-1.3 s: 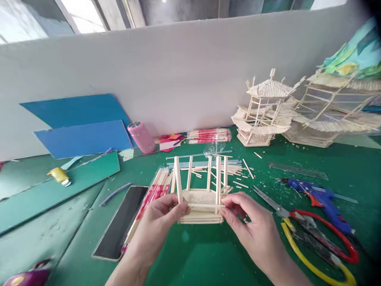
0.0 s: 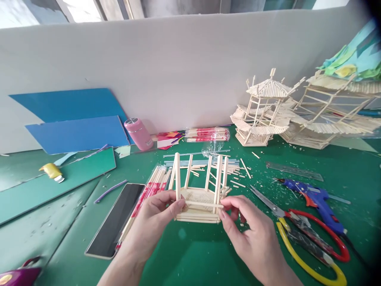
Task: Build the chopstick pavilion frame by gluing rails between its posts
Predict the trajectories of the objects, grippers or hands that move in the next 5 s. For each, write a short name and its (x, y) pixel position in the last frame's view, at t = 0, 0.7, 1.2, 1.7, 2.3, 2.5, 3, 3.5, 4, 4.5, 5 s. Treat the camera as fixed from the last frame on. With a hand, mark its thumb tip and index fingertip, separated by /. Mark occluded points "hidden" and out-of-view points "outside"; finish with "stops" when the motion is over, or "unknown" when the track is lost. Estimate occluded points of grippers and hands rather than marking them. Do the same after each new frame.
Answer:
hexagonal chopstick pavilion frame: (199, 199) (196, 202) (195, 203) (195, 203) (196, 203) (196, 202) (194, 204) (196, 211) (203, 204) stops
short chopstick rail: (202, 204) (201, 207) (200, 208) (200, 207) (200, 208) (201, 208) (201, 213) (234, 234) (253, 274) (240, 271) (248, 271)
left hand: (186, 199)/(188, 203) (188, 204)/(189, 210) (184, 202)/(187, 214) (181, 201)/(188, 212) (185, 205)/(189, 215) (185, 205)/(189, 214) (185, 204)/(188, 215) (184, 224)/(189, 226) (194, 227)/(200, 227) outside/(242, 277) (246, 282)/(254, 283)
right hand: (224, 213)/(222, 207) (221, 209)/(222, 210) (220, 211)/(223, 211) (221, 211)/(223, 211) (221, 209)/(223, 211) (221, 212)/(223, 213) (220, 217)/(218, 220) (252, 239)/(256, 248) (272, 275)/outside (251, 270)/(254, 282) (257, 275)/(254, 281)

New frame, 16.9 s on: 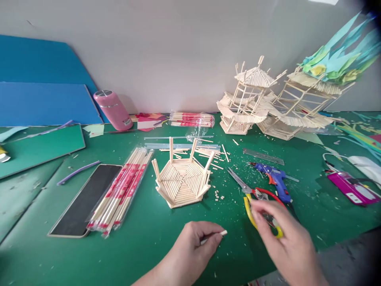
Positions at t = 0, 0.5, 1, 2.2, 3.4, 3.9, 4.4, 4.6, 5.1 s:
hexagonal chopstick pavilion frame: (183, 179) (183, 179) (183, 179) (184, 181) (189, 184) (190, 181) (191, 179) stops
short chopstick rail: (212, 238) (189, 245) (198, 223) (208, 172) (187, 185) (188, 182) (189, 182) (188, 180) (193, 182)
left hand: (224, 234)/(229, 246) (198, 243)/(204, 258) (178, 226)/(179, 226) (171, 184)/(173, 188) (174, 178)/(185, 190) (180, 176)/(188, 184) (181, 176)/(185, 188) (181, 175)/(185, 187) (183, 177)/(180, 187)
right hand: (258, 217)/(251, 207) (208, 243)/(200, 244) (207, 225)/(200, 225) (211, 182)/(208, 178) (204, 181)/(194, 184) (205, 182)/(196, 187) (204, 178)/(199, 186) (204, 177)/(200, 186) (209, 182)/(201, 174)

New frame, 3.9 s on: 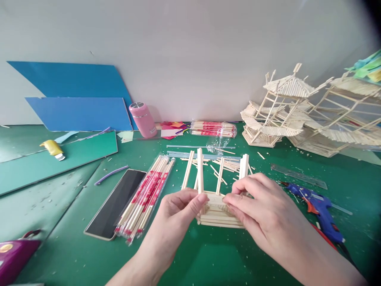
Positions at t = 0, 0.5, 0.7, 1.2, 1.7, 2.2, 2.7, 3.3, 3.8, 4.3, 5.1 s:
hexagonal chopstick pavilion frame: (218, 200) (219, 198) (218, 197) (216, 197) (217, 197) (216, 195) (216, 196) (216, 196) (217, 205) (208, 223) (203, 194)
short chopstick rail: (217, 202) (218, 201) (217, 199) (222, 202) (221, 201) (221, 199) (221, 200) (220, 200) (236, 199) (276, 265) (253, 271)
left hand: (208, 194)/(217, 204) (209, 193)/(213, 207) (209, 192)/(213, 206) (211, 195)/(207, 205) (209, 193)/(203, 210) (210, 195)/(204, 207) (208, 193)/(204, 207) (209, 195)/(203, 210) (201, 209)/(207, 216) (191, 258)/(202, 252) (216, 282)/(226, 267)
right hand: (236, 204)/(225, 208) (236, 200)/(229, 208) (235, 198)/(230, 208) (240, 204)/(231, 194) (243, 203)/(236, 203) (243, 202)/(236, 203) (248, 196)/(245, 187) (241, 202)/(233, 202) (256, 202)/(252, 204) (289, 262)/(288, 271) (275, 273)/(271, 278)

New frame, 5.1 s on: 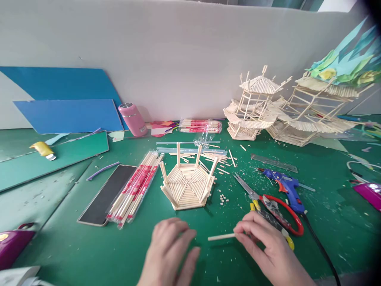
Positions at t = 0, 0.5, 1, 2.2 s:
short chopstick rail: (224, 237) (242, 220) (235, 205) (233, 206)
red and yellow handled scissors: (269, 207) (269, 207) (274, 209) (267, 237)
left hand: (192, 245)/(199, 232) (245, 218)/(251, 234) (238, 202)/(244, 214) (239, 211)/(245, 222)
right hand: (241, 235)/(238, 240) (282, 226)/(280, 212) (278, 227)/(277, 213) (278, 278)/(270, 235)

